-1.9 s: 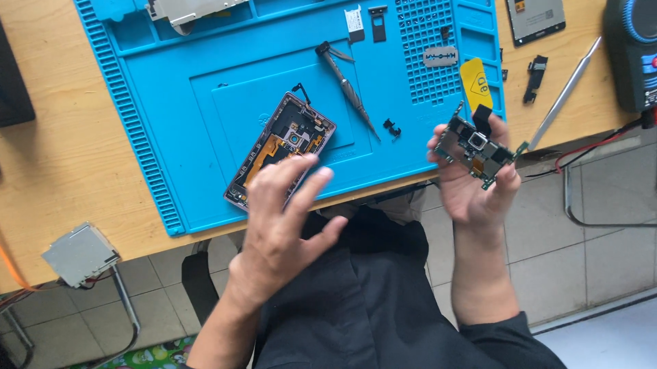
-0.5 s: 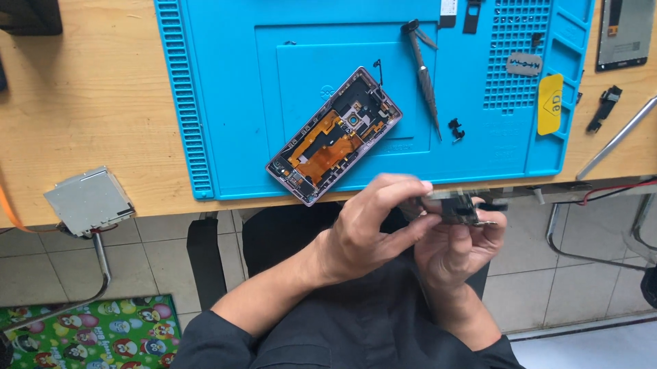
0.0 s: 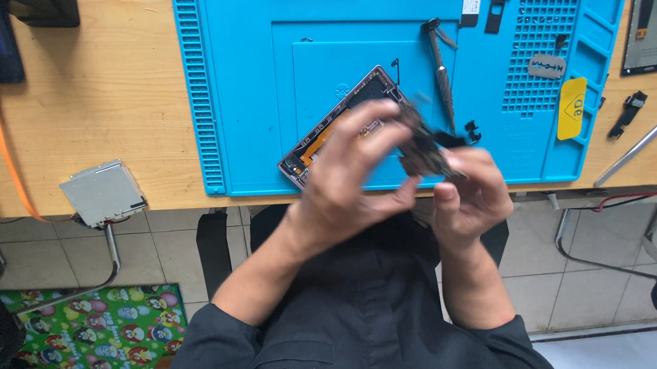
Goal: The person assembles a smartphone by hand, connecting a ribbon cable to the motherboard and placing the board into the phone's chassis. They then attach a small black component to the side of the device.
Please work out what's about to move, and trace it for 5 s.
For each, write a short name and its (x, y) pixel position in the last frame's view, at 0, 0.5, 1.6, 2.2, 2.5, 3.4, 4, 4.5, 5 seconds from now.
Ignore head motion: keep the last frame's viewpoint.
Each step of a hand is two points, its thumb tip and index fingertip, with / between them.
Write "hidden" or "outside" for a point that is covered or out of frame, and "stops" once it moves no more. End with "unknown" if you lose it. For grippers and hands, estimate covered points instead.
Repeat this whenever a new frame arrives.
green phone motherboard with ribbon cable: (425, 146) (364, 108) (376, 138) (389, 142) (385, 138) (383, 136) (383, 138) (383, 139) (388, 142)
open purple smartphone chassis: (344, 131) (341, 137) (334, 141) stops
left hand: (421, 170)/(404, 129) (354, 138)/(347, 91) (353, 161)/(382, 111) (368, 162)/(401, 114) (362, 157)/(395, 113) (360, 157)/(371, 134) (363, 161)/(393, 118) (366, 163)/(389, 115) (371, 162)/(397, 113)
right hand: (442, 189)/(451, 164) (409, 163)/(410, 137) (418, 143)/(430, 107) (430, 139)/(427, 110) (434, 140)/(429, 111) (401, 153)/(415, 133) (416, 132)/(424, 134) (428, 139)/(416, 125) (482, 143)/(484, 122)

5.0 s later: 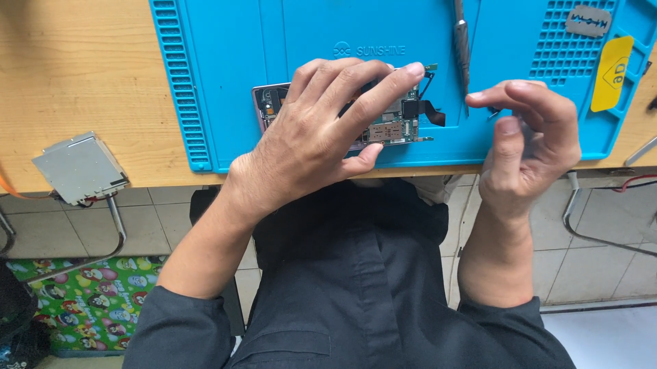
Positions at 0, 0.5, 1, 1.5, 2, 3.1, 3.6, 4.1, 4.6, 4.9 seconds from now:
green phone motherboard with ribbon cable: (395, 113) (414, 118) (430, 176) (426, 193) (449, 189) (406, 109) (400, 112) (388, 105) stops
left hand: (375, 136)/(407, 77) (393, 147)/(410, 94) (380, 210)/(405, 99) (368, 223)/(405, 129) (426, 241)/(414, 132) (402, 160)/(402, 83) (393, 160)/(393, 82) (376, 150)/(377, 90) (379, 148)/(380, 92) (382, 149)/(381, 91)
right hand: (507, 116)/(512, 89) (541, 140)/(558, 112) (492, 182)/(525, 151) (484, 208)/(506, 174) (496, 224)/(584, 191) (525, 115)/(525, 77) (521, 113)/(517, 85) (481, 117)/(482, 88) (476, 119)/(473, 92) (473, 119)/(472, 96)

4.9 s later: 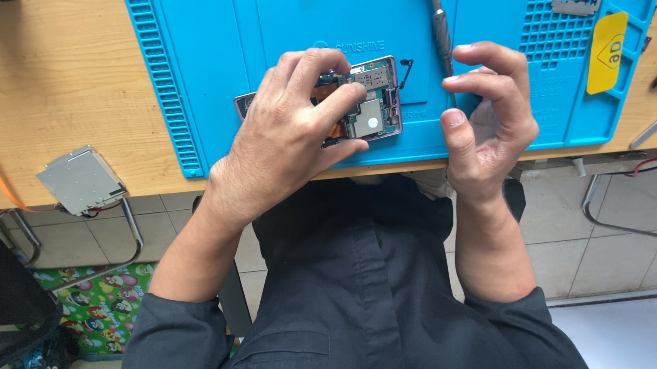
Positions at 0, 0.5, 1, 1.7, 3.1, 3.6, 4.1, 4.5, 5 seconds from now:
green phone motherboard with ribbon cable: (371, 101) (371, 100) (371, 98) (370, 97) (384, 210) (384, 212) (376, 206) stops
open purple smartphone chassis: (321, 111) (320, 112) (321, 111) (318, 112) (382, 221) (382, 221) (373, 230) (372, 226) (372, 222)
left hand: (365, 146)/(356, 88) (385, 146)/(360, 85) (366, 122)/(362, 83) (365, 116)/(357, 79) (374, 215)/(369, 197) (371, 217)/(370, 199) (359, 204)/(354, 187) (358, 204)/(356, 184) (357, 211)/(352, 190)
right hand: (449, 111)/(448, 87) (416, 121)/(401, 108) (391, 128)/(378, 125) (403, 138)/(376, 127) (396, 207)/(378, 198) (395, 209)/(378, 197) (436, 207)/(389, 194) (404, 237)/(392, 200) (385, 219)/(387, 204)

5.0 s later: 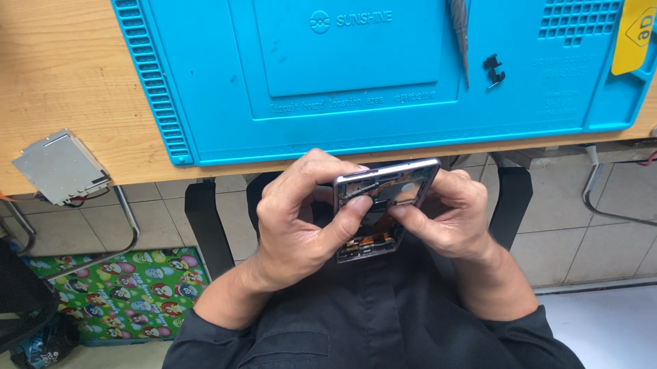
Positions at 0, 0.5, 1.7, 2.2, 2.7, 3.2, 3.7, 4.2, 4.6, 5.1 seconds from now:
green phone motherboard with ribbon cable: (384, 193) (391, 201) (392, 191) (400, 183) (424, 175) (419, 206) (422, 206) hidden hidden hidden
open purple smartphone chassis: (380, 210) (385, 204) (385, 201) (390, 192) (404, 186) (404, 203) (405, 205) (432, 211) (433, 212) (431, 221)
left hand: (364, 198)/(359, 175) (373, 212)/(368, 188) (373, 197)/(371, 178) (364, 196)/(360, 160) (368, 195)/(371, 164) (369, 197)/(370, 180) (370, 205)/(371, 183) (397, 219)/(404, 196) (401, 221)/(404, 193) (403, 218)/(402, 198)
right hand: (392, 207)/(394, 191) (392, 211)/(389, 184) (395, 201)/(396, 193) (405, 196)/(409, 185) (416, 188)/(422, 182) (405, 209)/(416, 184) (412, 214)/(424, 198) (425, 221)/(431, 186) (421, 225)/(436, 197) (414, 235)/(435, 205)

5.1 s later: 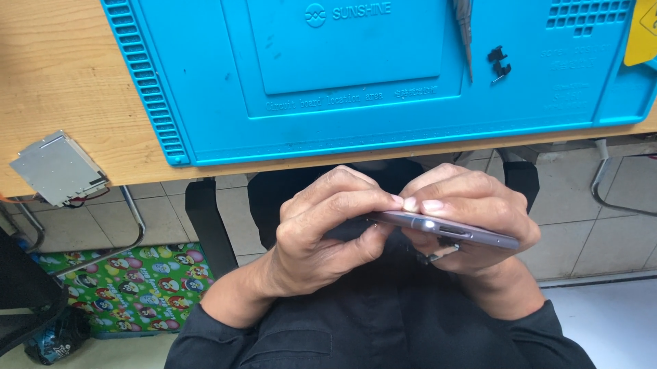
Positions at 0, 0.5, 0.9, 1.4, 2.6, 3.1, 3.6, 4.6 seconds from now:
green phone motherboard with ribbon cable: hidden (449, 207) (440, 188) (429, 198) (494, 183) (503, 184) (497, 190) (478, 203)
open purple smartphone chassis: (426, 225) (418, 206) (416, 205) (408, 208) (469, 207) (478, 204) (476, 210) (461, 216)
small black SIM tray with white label: hidden hidden hidden hidden hidden hidden outside (508, 174)
left hand: (398, 222)/(396, 202) (397, 215)/(394, 191) (380, 212)/(389, 183) (379, 204)/(373, 195) unknown
right hand: (409, 238)/(430, 209) (410, 204)/(430, 186) (412, 187)/(428, 186) (402, 200)/(406, 184) (499, 182)/(494, 171) (506, 188)/(496, 188) (498, 195)/(488, 181) (469, 201)/(472, 186)

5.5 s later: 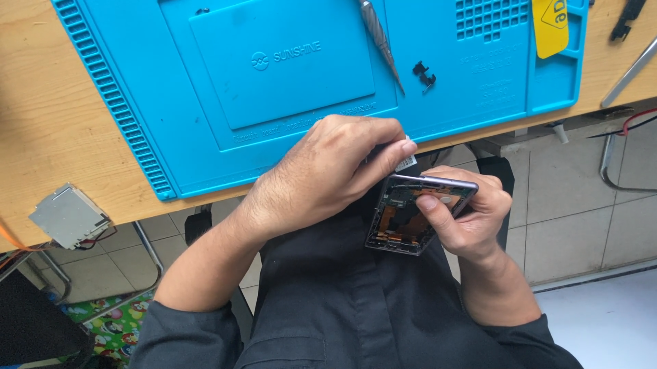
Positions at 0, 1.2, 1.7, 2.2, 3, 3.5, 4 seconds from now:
green phone motherboard with ribbon cable: (424, 199) (409, 199) (404, 194) (408, 193) (410, 230) hidden hidden
open purple smartphone chassis: (416, 214) (406, 219) (401, 215) (400, 215) (397, 233) (402, 240) (403, 244)
left hand: (413, 149)/(391, 164) (401, 177)/(382, 175) (391, 176)/(401, 167) (386, 198)/(402, 163) (384, 222)/(390, 198) (377, 259)/(395, 248) (374, 279)/(394, 270)
right hand: (420, 196)/(422, 182) (408, 196)/(406, 187) (404, 193)/(400, 180) (385, 199)/(405, 174) (389, 240)/(411, 213) (407, 271)/(404, 251) (411, 279)/(408, 270)

